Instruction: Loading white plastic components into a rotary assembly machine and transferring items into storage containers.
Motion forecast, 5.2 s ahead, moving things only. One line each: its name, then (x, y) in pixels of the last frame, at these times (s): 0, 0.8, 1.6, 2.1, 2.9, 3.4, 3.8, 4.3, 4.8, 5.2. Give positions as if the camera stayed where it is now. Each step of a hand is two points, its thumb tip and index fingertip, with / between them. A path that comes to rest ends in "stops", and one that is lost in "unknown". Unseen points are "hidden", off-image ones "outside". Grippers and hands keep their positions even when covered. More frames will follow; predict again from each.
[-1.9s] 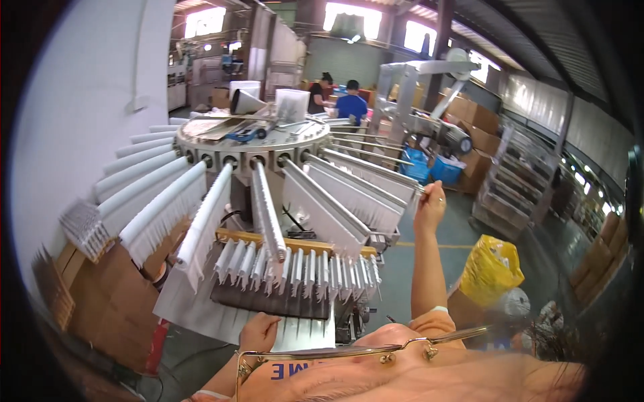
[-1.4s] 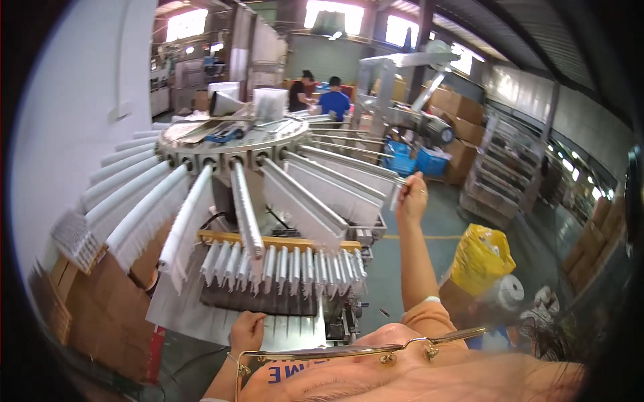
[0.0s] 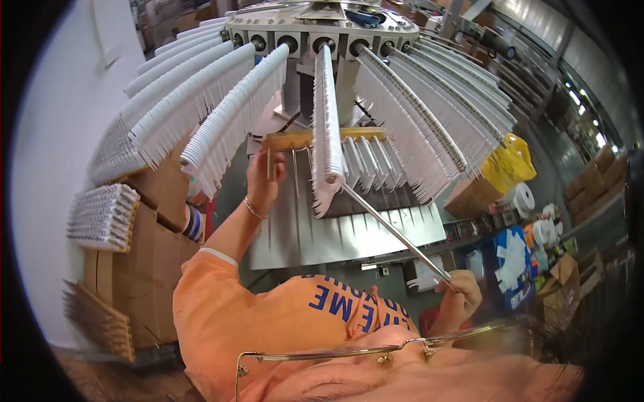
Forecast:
long metal rod: (399, 236) (414, 245) (402, 249) (404, 255) (405, 247) (379, 259) (366, 225) (388, 247) (384, 230) (380, 221)
bunch of white plastic sleeves: hidden hidden hidden hidden hidden hidden hidden (391, 280) (377, 234) (368, 212)
left hand: (271, 146)/(284, 145) (279, 116)/(287, 125) (297, 162)/(303, 163) (335, 195)/(332, 194) (348, 190)/(344, 190) (327, 152)/(332, 157) (335, 163)/(336, 169) (334, 155)/(339, 162) (340, 146)/(348, 144) (341, 156)/(351, 155)
right hand: (459, 292)/(453, 283) (466, 322)/(461, 302) (449, 321)/(445, 302) (446, 335)/(445, 320) (437, 337)/(436, 322) (392, 312)/(399, 304) (374, 268)/(377, 260) (406, 313)/(407, 308) (397, 275)/(397, 269) (396, 275)/(391, 263)

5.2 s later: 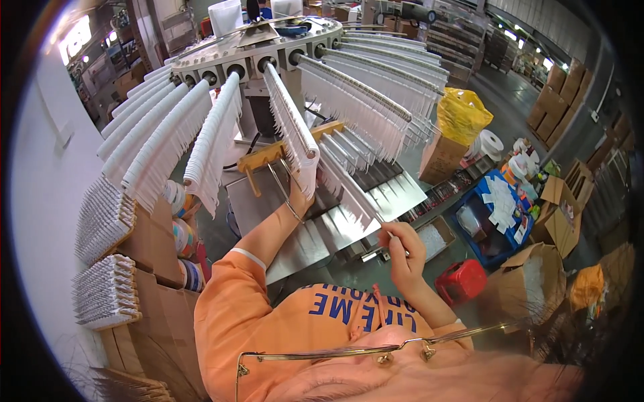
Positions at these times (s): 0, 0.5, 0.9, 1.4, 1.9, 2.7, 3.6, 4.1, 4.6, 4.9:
long metal rod: (362, 197) (404, 214) (386, 200) (395, 215) (389, 206) (453, 240) (532, 226) (520, 195) (497, 152) (482, 136)
bunch of white plastic sleeves: (349, 193) (402, 224) (380, 208) (391, 222) (385, 213) (449, 244) (532, 224) (518, 198) (491, 156) (479, 139)
left hand: (306, 158)/(314, 155) (335, 186)/(332, 162) (330, 182)/(325, 151) (328, 185)/(327, 150) (328, 181)/(330, 148) (414, 205)/(419, 185) (500, 188)/(502, 181) (479, 158)/(480, 152) (458, 131)/(456, 124) (451, 124)/(450, 118)
right hand: (395, 238)/(386, 228) (456, 264)/(452, 257) (427, 245)/(416, 238) (446, 270)/(434, 262) (436, 259)/(425, 249) (494, 273)/(494, 268) (551, 246)/(549, 245) (552, 211)/(548, 209) (523, 157)/(520, 155) (505, 140)/(505, 139)

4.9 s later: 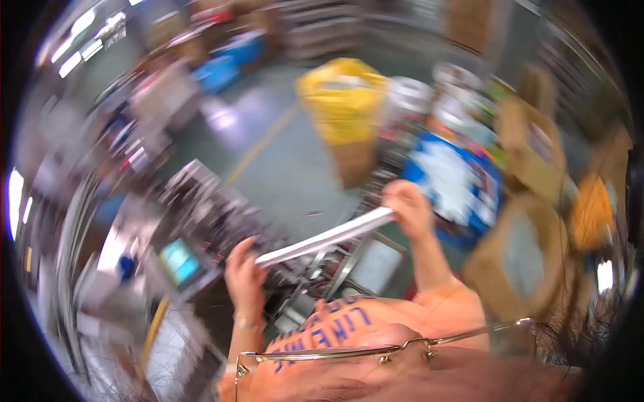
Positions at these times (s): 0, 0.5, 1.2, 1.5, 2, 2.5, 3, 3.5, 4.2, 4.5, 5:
long metal rod: (326, 236) (227, 196) (106, 200) (90, 231) (92, 233) (96, 222) (106, 208) (138, 165) (232, 329) outside outside
bunch of white plastic sleeves: (326, 241) (226, 209) (106, 219) (95, 243) (93, 257) (92, 249) (89, 257) stops
left hand: (255, 258)/(252, 241) (174, 228)/(171, 224) (200, 217)/(189, 204) (252, 309)/(246, 294) (242, 363)/(235, 355) (239, 365)/(232, 358) (245, 367)/(238, 360) (250, 370)/(243, 362) (218, 396)/(218, 390) (167, 378)/(169, 373) (157, 361)/(161, 360)
right hand: (390, 200)/(391, 193) (296, 144)/(288, 149) (131, 157)/(125, 160) (109, 180)/(109, 188) (109, 176)/(119, 193) (113, 170)/(121, 188) (123, 150)/(129, 170) (172, 108)/(170, 130) (289, 315)/(285, 318) outside outside

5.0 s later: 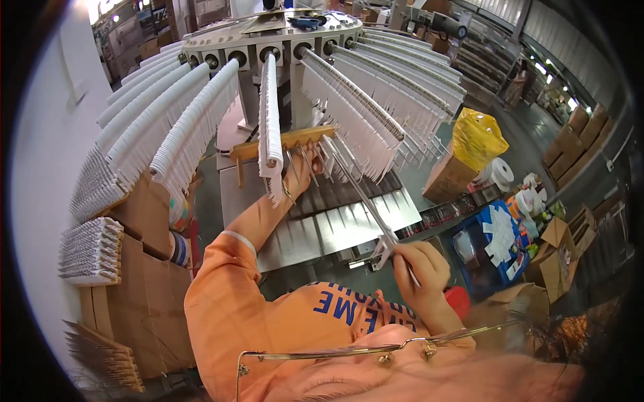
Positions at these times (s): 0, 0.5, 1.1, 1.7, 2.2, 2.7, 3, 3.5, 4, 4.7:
long metal rod: (374, 213) (394, 229) (407, 228) (424, 237) (482, 253) (511, 243) (503, 213) (481, 165) (445, 92) (395, 36)
wooden rack with metal pegs: (317, 148) (337, 148) stops
bunch of white plastic sleeves: hidden (390, 244) (399, 232) (422, 247) (489, 261) (513, 247) (508, 215) (486, 165) (453, 96) (402, 43)
left hand: (313, 147)/(318, 150) (323, 150)/(327, 148) (344, 173)/(340, 156) (368, 210)/(387, 185) (465, 219)/(475, 205) (484, 210)/(486, 208) (476, 185)/(477, 184) (454, 152)/(455, 151) (419, 81)/(419, 77) (422, 93)/(420, 83)
right hand: (402, 254)/(401, 247) (419, 272)/(418, 267) (429, 267)/(427, 263) (467, 283)/(468, 277) (512, 288)/(512, 283) (533, 262)/(533, 257) (530, 229)/(529, 224) (504, 167)/(503, 163) (468, 100)/(465, 99) (418, 39)/(414, 37)

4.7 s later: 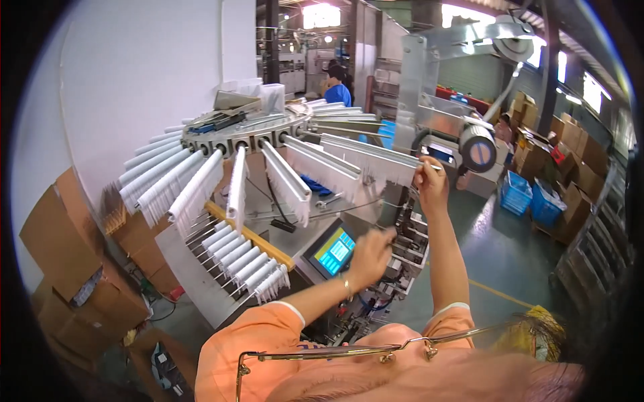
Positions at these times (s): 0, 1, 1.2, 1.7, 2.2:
long metal rod: (377, 152) (360, 152) (372, 153) (472, 245) (280, 368)
bunch of white plastic sleeves: (370, 163) (345, 157) stops
left hand: (386, 249)/(389, 232) (305, 319)/(309, 317) (306, 322)/(310, 320) (303, 336)/(312, 332) (238, 352)/(254, 347)
right hand: (428, 163)/(423, 159) (419, 154)/(407, 165) (423, 155)/(411, 165) (507, 252)/(497, 261) (327, 389)/(309, 391)

